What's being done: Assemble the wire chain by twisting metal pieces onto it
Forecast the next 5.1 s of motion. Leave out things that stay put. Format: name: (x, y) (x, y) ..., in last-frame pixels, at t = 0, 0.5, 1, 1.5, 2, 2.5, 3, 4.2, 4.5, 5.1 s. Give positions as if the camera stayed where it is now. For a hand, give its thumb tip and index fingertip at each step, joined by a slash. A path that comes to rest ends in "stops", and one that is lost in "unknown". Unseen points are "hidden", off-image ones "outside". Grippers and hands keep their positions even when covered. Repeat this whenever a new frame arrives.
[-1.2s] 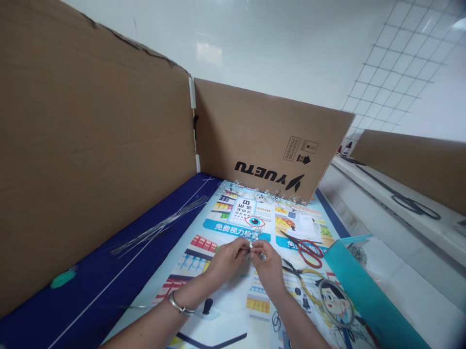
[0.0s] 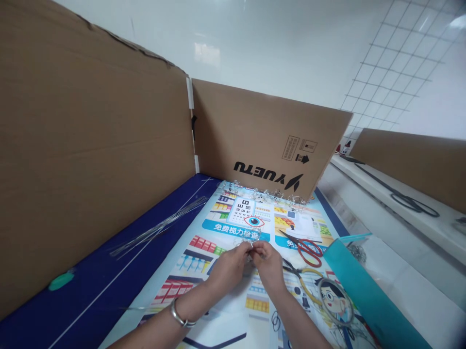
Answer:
silver wire chain: (252, 246) (251, 250) (251, 249) (252, 253) (254, 255) (255, 250) (255, 255) (252, 250) (250, 252) (248, 255)
left hand: (245, 254)/(253, 250) (243, 253)/(250, 253) (245, 252)/(250, 255) (244, 256)/(247, 260) (244, 256)/(248, 258) (252, 262)/(253, 266) (245, 262)/(251, 263) (246, 252)/(248, 258) (247, 251)/(249, 256) (248, 251)/(245, 257)

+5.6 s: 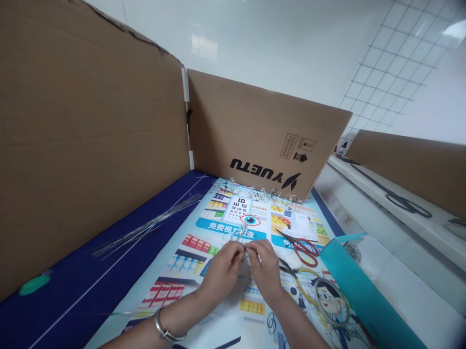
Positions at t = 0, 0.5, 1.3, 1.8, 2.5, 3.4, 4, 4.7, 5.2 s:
silver wire chain: (245, 256) (243, 248) (241, 261) (238, 267) (238, 267) (237, 269) (236, 270) (235, 270) (233, 273)
left hand: (241, 254)/(244, 258) (237, 243)/(241, 249) (235, 245)/(242, 248) (242, 247)/(243, 254) (240, 246)/(238, 253) (239, 242)/(236, 248) (240, 245)/(237, 248) stops

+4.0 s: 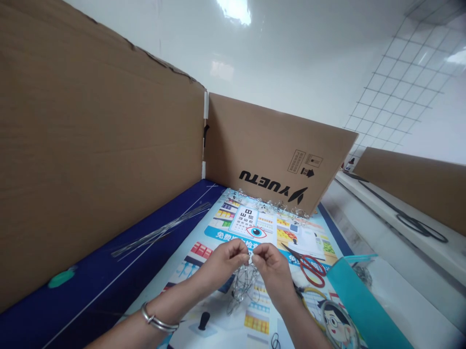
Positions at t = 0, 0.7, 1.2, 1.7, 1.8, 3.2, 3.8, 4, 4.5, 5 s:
silver wire chain: (243, 282) (242, 282) (240, 285) (241, 282) (242, 283) (241, 292) (239, 295) (237, 296) (241, 292) (243, 301)
left hand: (247, 256)/(245, 260) (247, 255)/(246, 258) (247, 258)/(244, 260) (248, 255)/(245, 258) (249, 254)/(244, 258) (248, 250)/(249, 244) (251, 265)/(249, 258) (250, 264)/(248, 259) (249, 269)/(246, 258) (249, 285)/(248, 269)
right hand: (254, 257)/(255, 255) (252, 256)/(250, 255) (253, 259)/(249, 263) (256, 258)/(252, 259) (256, 259)/(252, 259) (255, 258)/(252, 256) (253, 259)/(254, 260) (251, 260)/(251, 262) (255, 260)/(249, 258) (257, 273)/(256, 279)

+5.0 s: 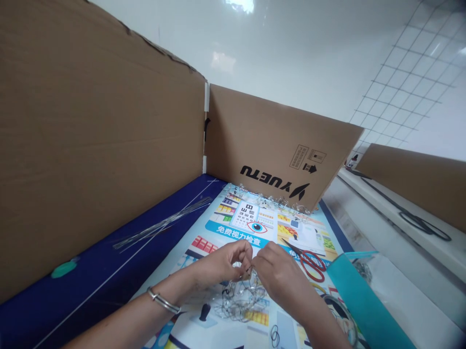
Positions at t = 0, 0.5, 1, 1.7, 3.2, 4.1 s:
left hand: (249, 279)/(249, 263) (246, 280)/(250, 265) (250, 275)/(250, 261) (249, 276)/(250, 263) (252, 261)/(244, 256) (251, 264)/(244, 263)

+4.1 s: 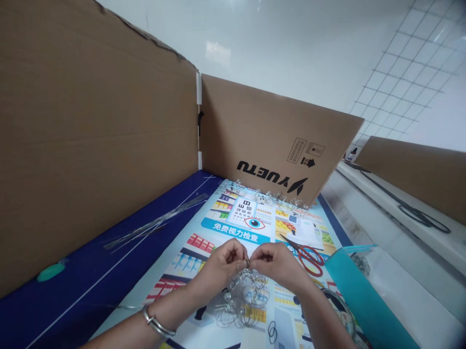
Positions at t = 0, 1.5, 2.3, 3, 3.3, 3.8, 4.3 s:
silver wire chain: (243, 294) (241, 285) (243, 293) (242, 289) (246, 280) stops
left hand: (247, 263)/(239, 261) (241, 250)/(235, 251) (242, 256)/(240, 255) (241, 251)/(238, 251) (241, 258)/(241, 259) (239, 263)/(244, 265) (239, 264)/(245, 269)
right hand: (254, 265)/(252, 268) (256, 268)/(252, 270) (256, 271)/(247, 265) (250, 267)/(244, 272) (255, 261)/(248, 264) stops

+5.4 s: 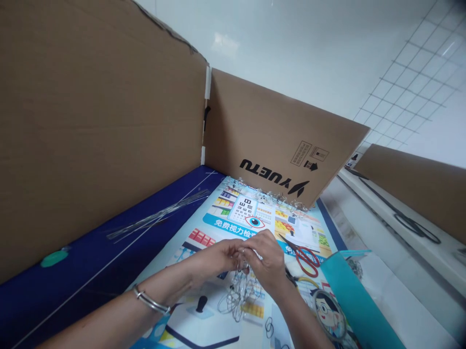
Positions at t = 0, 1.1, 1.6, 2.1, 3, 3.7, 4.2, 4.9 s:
silver wire chain: (240, 288) (237, 289) (239, 275) (246, 288) (242, 295) (239, 292) (239, 293) (248, 284)
left hand: (250, 266)/(252, 262) (247, 265)/(247, 263) (240, 256)/(243, 255) (246, 263)/(249, 267) (248, 265)/(250, 271) (248, 256)/(250, 262) (245, 262)/(249, 268) (235, 252)/(235, 260)
right hand: (246, 248)/(239, 248) (245, 243)/(237, 240) (261, 257)/(254, 256) (263, 270)/(260, 272) (258, 275)/(255, 276) (258, 273)/(254, 278) (259, 273)/(255, 277) (270, 274)/(267, 285)

